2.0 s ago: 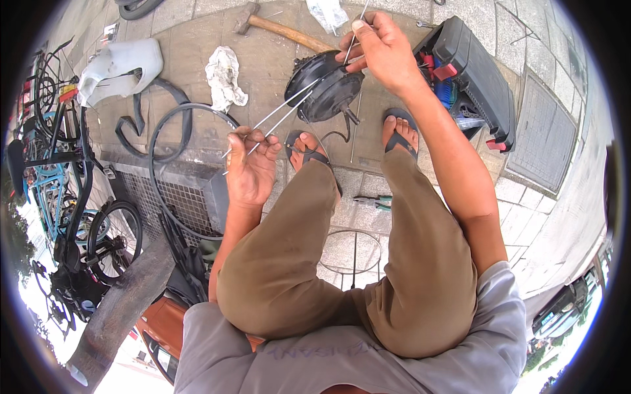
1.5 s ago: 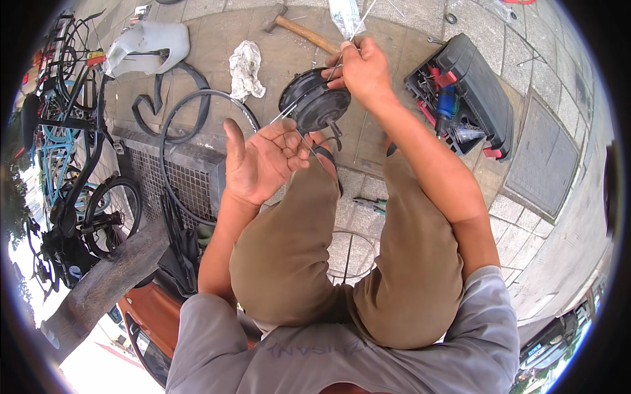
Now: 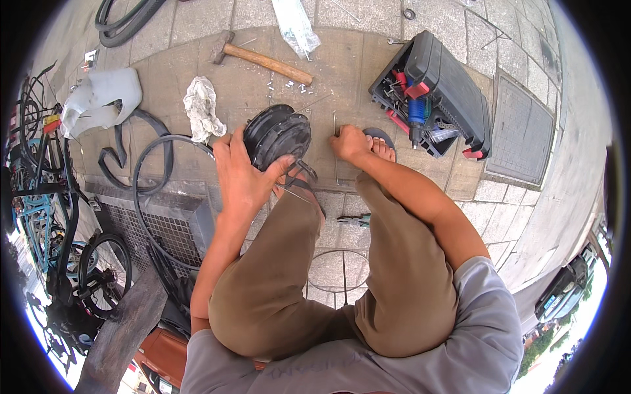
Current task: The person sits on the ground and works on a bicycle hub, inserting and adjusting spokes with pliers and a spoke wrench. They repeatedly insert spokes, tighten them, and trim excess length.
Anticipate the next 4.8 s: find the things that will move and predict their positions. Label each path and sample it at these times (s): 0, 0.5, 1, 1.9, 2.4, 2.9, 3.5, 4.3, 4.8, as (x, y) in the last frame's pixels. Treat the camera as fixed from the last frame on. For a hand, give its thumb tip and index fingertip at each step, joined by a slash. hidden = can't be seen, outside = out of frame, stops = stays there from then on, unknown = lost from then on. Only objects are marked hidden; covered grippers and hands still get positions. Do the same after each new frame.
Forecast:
black hub motor with attached spokes: (277, 138) (279, 137) (281, 140) (280, 138) (273, 142) (277, 142) (281, 144) (278, 149) (275, 155)
loose silver spoke: hidden hidden hidden (349, 82) (259, 59) (244, 98) (245, 111) (253, 117) (249, 114)
left hand: (285, 162)/(240, 128) (288, 161)/(242, 126) (289, 168)/(244, 130) (291, 166)/(249, 126) (286, 166)/(248, 134) (286, 166)/(259, 139) (288, 166)/(263, 138) stops
right hand: (334, 139)/(342, 139) (342, 128)/(352, 128) (334, 42)/(339, 43) (376, 106)/(383, 100) outside (208, 41)/(213, 44) (205, 89)/(211, 90) (208, 97)/(206, 96) (211, 106)/(211, 103)

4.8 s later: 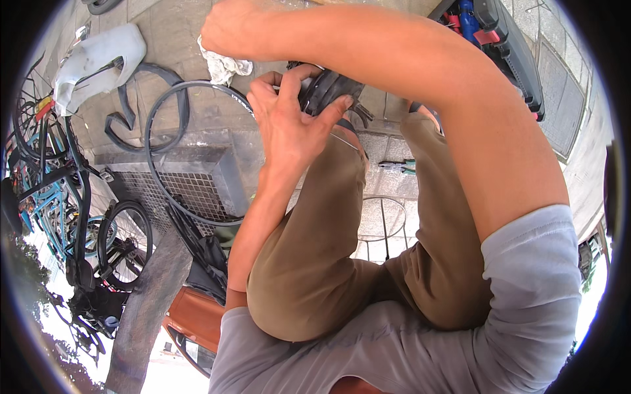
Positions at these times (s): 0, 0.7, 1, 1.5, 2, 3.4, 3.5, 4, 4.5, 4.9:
black hub motor with attached spokes: (327, 91) (330, 84) (335, 78) (331, 80) (333, 76) (327, 82) (337, 78) (330, 84) stops
loose silver spoke: (282, 48) (273, 44) (276, 39) (262, 43) (276, 39) (267, 42) (274, 36) (269, 47) (279, 15) (319, 20)
left hand: (343, 104)/(313, 71) (341, 103)/(309, 71) (342, 103)/(313, 71) (343, 104)/(313, 71) (339, 104)/(309, 72) (334, 110)/(305, 79) (342, 107)/(315, 74) (335, 114)/(309, 83) (332, 119)/(311, 88) (335, 119)/(311, 87)
right hand: (238, 39)/(236, 36) (224, 21)/(224, 19) (230, 16)/(229, 19) (222, 12)/(223, 18) (240, 11)/(238, 5) (225, 12)/(239, 16) (230, 4)/(238, 1) (212, 21)/(230, 24) outside outside

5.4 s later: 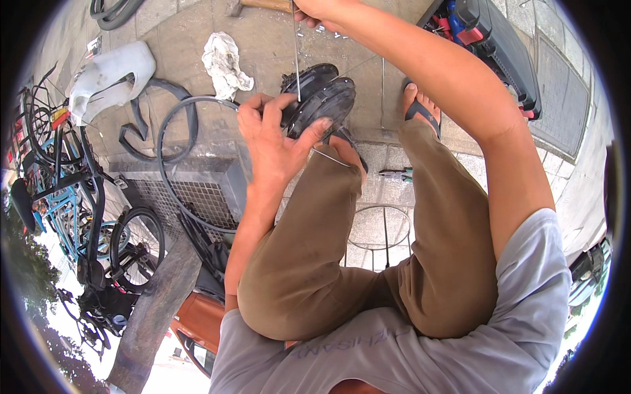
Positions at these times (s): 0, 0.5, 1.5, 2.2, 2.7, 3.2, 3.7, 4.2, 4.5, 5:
black hub motor with attached spokes: (318, 101) (318, 102) (333, 83) (358, 50) (356, 52) (347, 57) stops
loose silver spoke: (296, 51) (272, 100) (288, 97) (311, 55) (303, 56) (288, 51) (290, 169) (244, 130) (242, 132) (260, 148)
green-handled pliers: (397, 173) (397, 173) (402, 170) (404, 183) (445, 174) (495, 163) (606, 203) (421, 77) (421, 113) (433, 135)
left hand: (317, 123)/(291, 97) (285, 110)/(286, 92) (327, 95)/(321, 63) (357, 49)/(343, 24) (356, 57)/(333, 28) (312, 38)/(312, 27) (234, 118)/(260, 23) (220, 118)/(232, 41) (223, 115)/(248, 41) (243, 117)/(276, 59)
right hand: outside/(291, 9) (302, 8)/(313, 16) (475, 228)/(473, 228) (459, 221)/(457, 217) (444, 215)/(441, 209) (477, 177)/(479, 169) (561, 141)/(536, 66) (472, 99)/(422, 45) (476, 105)/(427, 59) (482, 116)/(440, 79)

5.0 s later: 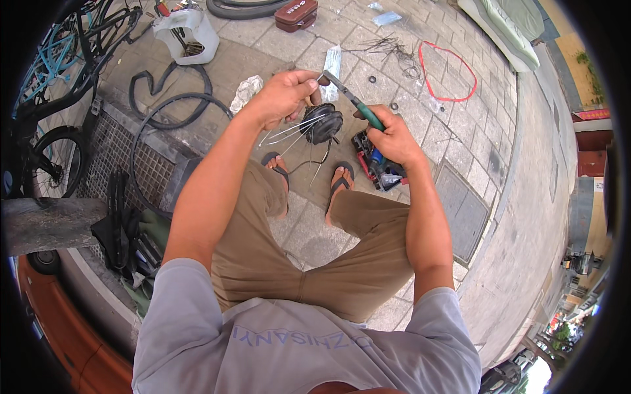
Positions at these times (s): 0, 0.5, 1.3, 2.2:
loose silver spoke: (301, 100) hidden hidden (296, 86)
green-handled pliers: (356, 101) (342, 106) (331, 107) (326, 188)
left hand: (317, 83)/(325, 83) (323, 82)/(315, 93) (312, 84)/(307, 93) (294, 50)/(307, 44)
right hand: (373, 130)/(360, 114) (352, 130)/(349, 120) (341, 131)/(340, 118) (341, 159)/(348, 162)

